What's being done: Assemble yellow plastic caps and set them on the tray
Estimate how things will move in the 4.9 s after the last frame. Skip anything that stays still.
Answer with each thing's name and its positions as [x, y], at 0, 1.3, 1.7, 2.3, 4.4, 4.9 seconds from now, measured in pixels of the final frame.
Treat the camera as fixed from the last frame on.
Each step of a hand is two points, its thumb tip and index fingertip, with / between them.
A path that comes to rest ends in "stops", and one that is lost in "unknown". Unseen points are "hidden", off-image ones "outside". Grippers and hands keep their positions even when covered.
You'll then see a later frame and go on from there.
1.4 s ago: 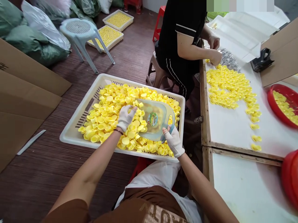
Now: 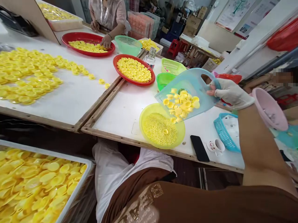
translucent blue scoop: [187, 94] outside outside outside [77, 131] [157, 117]
scoopful of yellow caps: [181, 104] [163, 121] stops
scoopful of yellow caps: hidden hidden hidden outside [87, 132] [154, 118]
right hand: [206, 93]/[215, 91] outside/[2, 214] outside outside [137, 119]/[142, 119] unknown

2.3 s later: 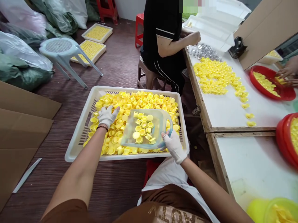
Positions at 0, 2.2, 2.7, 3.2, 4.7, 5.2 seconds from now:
translucent blue scoop: [146, 129] [245, 143] outside outside stops
scoopful of yellow caps: [143, 128] [237, 145] [297, 220] outside stops
right hand: [161, 134]/[167, 135] outside unknown

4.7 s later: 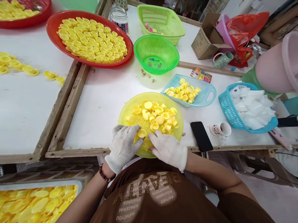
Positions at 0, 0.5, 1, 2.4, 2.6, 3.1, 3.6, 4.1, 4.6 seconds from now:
yellow plastic cap: [142, 133] [143, 133] [144, 130] [143, 130] [139, 129] [59, 130] [19, 149] [20, 146] [20, 146]
yellow plastic cap: hidden hidden hidden [154, 125] [153, 128] [96, 129] [64, 130] [36, 132] [36, 132]
left hand: [140, 136]/[139, 131] [141, 135]/[140, 134] [142, 133]/[142, 127] [144, 133]/[140, 127] [139, 132]/[139, 126] [61, 133]/[57, 126] [17, 151]/[15, 145] [88, 118]/[89, 116] [139, 109]/[140, 107]
right hand: [150, 145]/[151, 140] [148, 136]/[143, 134] [153, 144]/[153, 142] [160, 129]/[158, 130] [157, 130]/[156, 131] [97, 130]/[98, 132] [23, 135]/[28, 138] [141, 142]/[143, 134] [150, 137]/[148, 134]

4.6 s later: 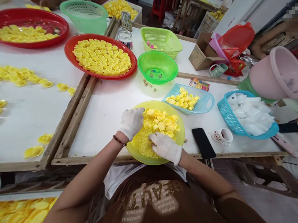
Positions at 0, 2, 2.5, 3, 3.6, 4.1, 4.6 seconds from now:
yellow plastic cap: hidden [155, 134] [154, 134] [155, 134] [89, 136] [13, 137] hidden
yellow plastic cap: hidden hidden hidden hidden [156, 134] [141, 142] [141, 142]
right hand: [153, 144]/[151, 140] [161, 139]/[156, 142] [160, 137]/[157, 140] [162, 149]/[162, 151] [159, 136]/[158, 132] [155, 152]/[156, 147] [152, 145]/[147, 146]

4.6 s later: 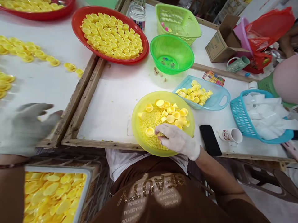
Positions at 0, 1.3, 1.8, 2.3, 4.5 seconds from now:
yellow plastic cap: [149, 132] [149, 130] [101, 122] [42, 113] [42, 113]
yellow plastic cap: hidden hidden [155, 130] [152, 128] [57, 104]
left hand: [59, 111]/[57, 110] [149, 132]/[148, 127] unknown
right hand: [161, 136]/[155, 136] [168, 127]/[168, 119] [161, 130]/[160, 133] [159, 144]/[160, 140] [159, 142]/[158, 139]

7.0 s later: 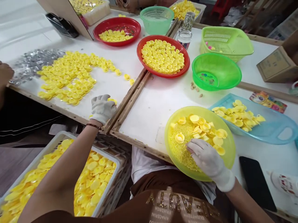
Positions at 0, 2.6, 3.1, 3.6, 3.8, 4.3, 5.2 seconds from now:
yellow plastic cap: [111, 101] [106, 96] stops
yellow plastic cap: [180, 138] [179, 133] [175, 131] hidden hidden hidden [115, 113]
left hand: [115, 105]/[113, 106] [179, 139]/[178, 129] [173, 135]/[173, 130] [115, 110]/[116, 106] [113, 109]/[114, 104] [110, 109]/[111, 106] [190, 135]/[190, 135]

